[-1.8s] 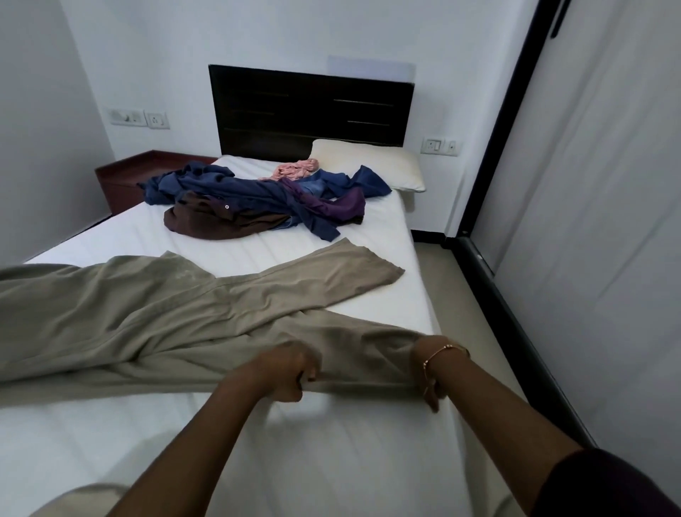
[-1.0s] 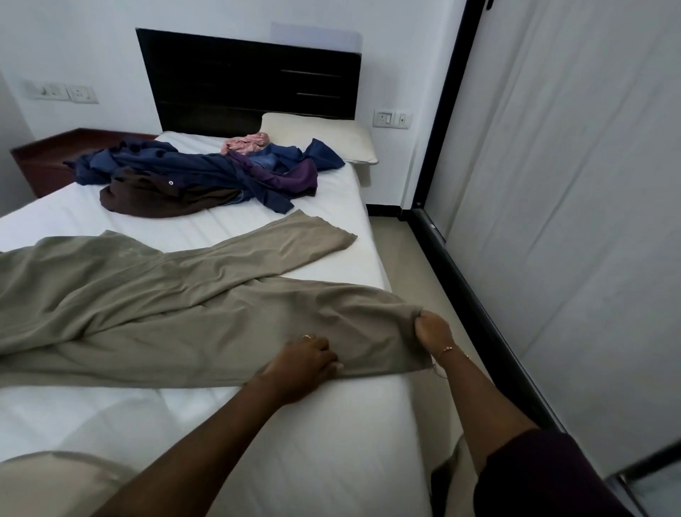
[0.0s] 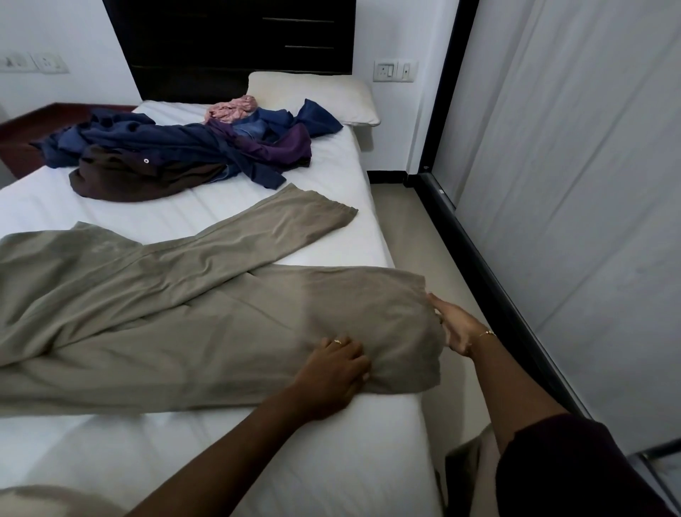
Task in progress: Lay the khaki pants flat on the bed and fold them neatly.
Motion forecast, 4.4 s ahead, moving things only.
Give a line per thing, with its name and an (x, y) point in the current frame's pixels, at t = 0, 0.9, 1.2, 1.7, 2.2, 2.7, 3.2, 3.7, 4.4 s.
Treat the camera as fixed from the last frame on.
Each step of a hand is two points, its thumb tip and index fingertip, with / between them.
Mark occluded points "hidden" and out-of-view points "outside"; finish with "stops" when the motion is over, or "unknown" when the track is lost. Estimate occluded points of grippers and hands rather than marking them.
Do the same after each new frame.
khaki pants: (197, 309) (129, 305) (126, 318) (118, 316) (125, 299) (123, 288) (160, 322) (179, 332) (195, 342)
left hand: (371, 373)/(365, 369) (218, 285)/(215, 260) (116, 272)/(118, 253) (86, 281)/(84, 282) (75, 248)/(85, 264) (143, 327)/(142, 310) (239, 364)/(242, 345) (275, 384)/(272, 375) (278, 418)/(262, 412)
right hand: (422, 294)/(411, 305) (351, 283)/(351, 280) (250, 272)/(253, 278) (162, 255)/(142, 240) (176, 236)/(168, 235) (320, 259)/(324, 258) (362, 304)/(366, 291) (438, 361)/(449, 358) (443, 413)/(443, 415)

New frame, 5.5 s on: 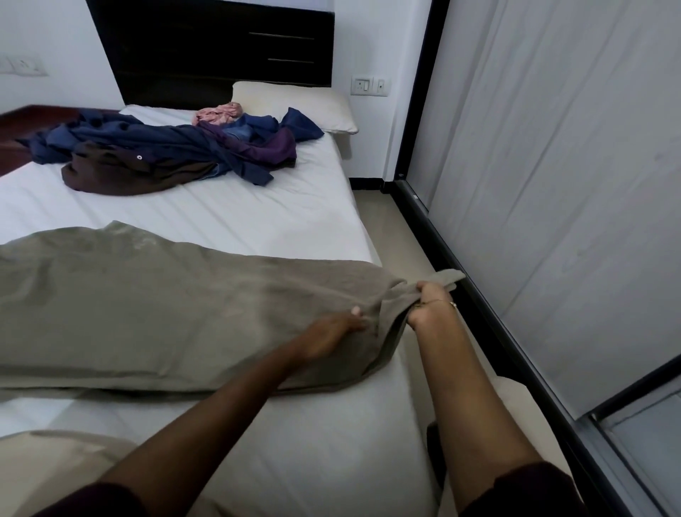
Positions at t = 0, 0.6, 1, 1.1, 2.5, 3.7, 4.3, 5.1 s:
khaki pants: (186, 314) (71, 306) (67, 315) (67, 319) (59, 333) (184, 327) (187, 330) (170, 324)
left hand: (352, 304)/(364, 307) (178, 302)/(175, 301) (198, 291)/(176, 265) (222, 300)/(207, 265) (174, 288)/(182, 287) (336, 328)/(335, 300) (186, 273)/(177, 246) (158, 268)/(103, 257)
right hand: (413, 278)/(405, 274) (202, 285)/(222, 286) (246, 307)/(263, 284) (258, 306)/(276, 285) (201, 283)/(216, 271) (390, 291)/(390, 294) (250, 257)/(252, 250) (188, 233)/(187, 238)

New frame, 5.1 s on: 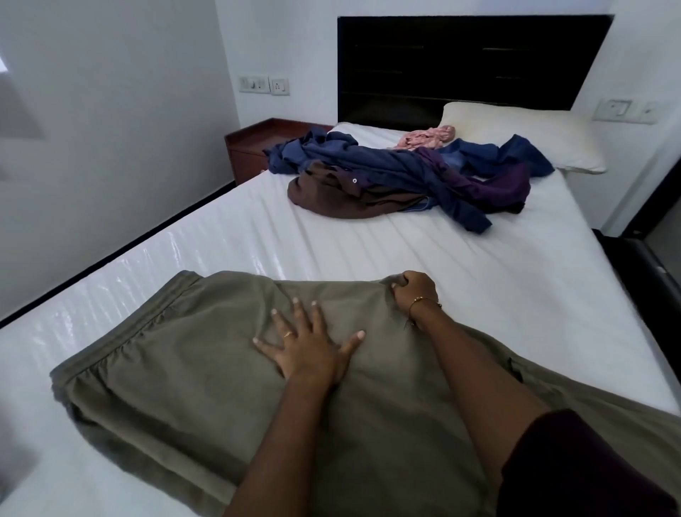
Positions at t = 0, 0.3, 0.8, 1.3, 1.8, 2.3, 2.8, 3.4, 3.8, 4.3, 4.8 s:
khaki pants: (356, 394) (359, 396) (335, 419) (372, 452) (388, 455) (386, 449) (392, 461) (371, 448) (373, 460) (389, 466) (282, 406)
left hand: (366, 329)/(315, 294) (329, 299)/(305, 306) (298, 327)/(292, 319) (411, 375)/(369, 321) (460, 415)/(437, 353) (439, 366)/(441, 344) (448, 406)/(461, 381) (385, 371)/(337, 331) (394, 385)/(358, 341) (414, 410)/(377, 365) (393, 400)/(388, 380)
right hand: (395, 282)/(392, 288) (388, 286)/(386, 282) (347, 402)/(348, 385) (407, 401)/(413, 408) (526, 398)/(509, 363) (514, 379)/(501, 362) (565, 390)/(545, 372) (507, 402)/(523, 361) (635, 487)/(640, 447) outside (448, 408)/(465, 372)

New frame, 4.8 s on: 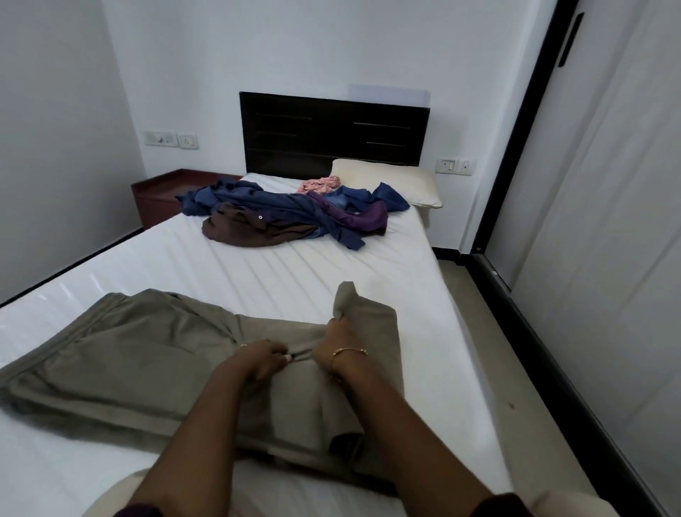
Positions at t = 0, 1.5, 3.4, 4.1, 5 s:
khaki pants: (208, 368) (203, 380) (223, 387) (240, 393) (249, 385)
left hand: (290, 354)/(288, 347) (266, 340)/(260, 341) (235, 345)/(228, 346) (264, 357)/(263, 360) (276, 433)/(280, 351)
right hand: (318, 339)/(331, 322) (315, 341)/(331, 319) (262, 339)/(266, 342) (328, 342)/(352, 326) (279, 376)/(302, 344)

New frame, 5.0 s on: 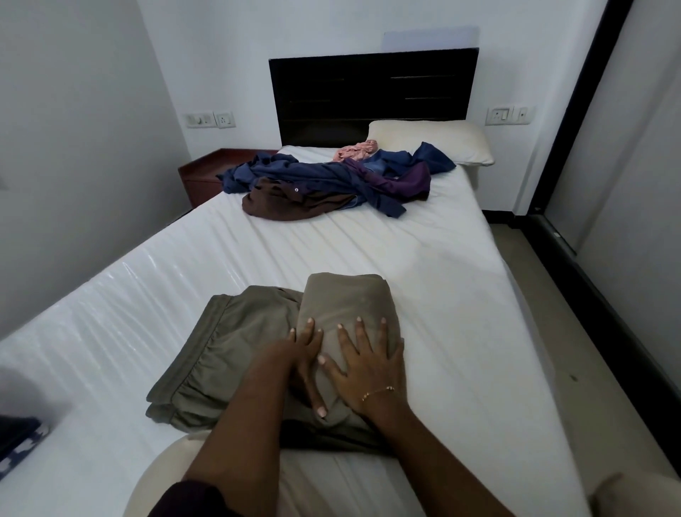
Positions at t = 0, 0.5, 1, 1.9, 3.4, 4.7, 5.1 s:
khaki pants: (293, 357) (287, 361) (275, 349) (234, 339) (141, 326) outside outside
left hand: (321, 403)/(321, 323) (359, 342)/(323, 314) (310, 318)/(321, 321) (226, 335)/(200, 360) (186, 309)/(185, 309) outside outside
right hand: (320, 349)/(342, 317) (369, 346)/(380, 331) (311, 284)/(313, 286) (222, 334)/(228, 305) (208, 303)/(213, 286) (98, 491)/(120, 497) (78, 472)/(86, 410)

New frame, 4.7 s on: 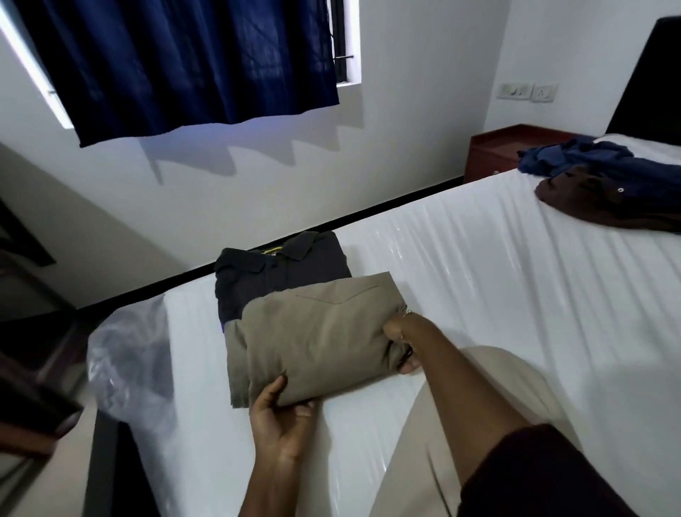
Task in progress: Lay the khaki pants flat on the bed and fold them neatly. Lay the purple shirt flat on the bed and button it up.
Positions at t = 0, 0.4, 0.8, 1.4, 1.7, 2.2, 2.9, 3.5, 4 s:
khaki pants: (317, 339) (314, 351) (317, 355) (321, 355) (309, 371) (311, 352) (315, 353) (306, 347) hidden
left hand: (282, 379)/(275, 350) (263, 388)/(290, 382) (275, 367)/(275, 364) (273, 338)/(250, 358) (241, 359)/(239, 367) (241, 327)/(230, 335) (291, 325)/(254, 309) (517, 236)/(502, 219) (625, 251)/(616, 237)
right hand: (389, 338)/(393, 351) (384, 319)/(394, 288) (359, 316)/(383, 298) (354, 300)/(379, 303) (363, 305)/(365, 312) (360, 300)/(366, 280) (329, 306)/(338, 283) (527, 236)/(529, 227) (651, 267)/(648, 260)

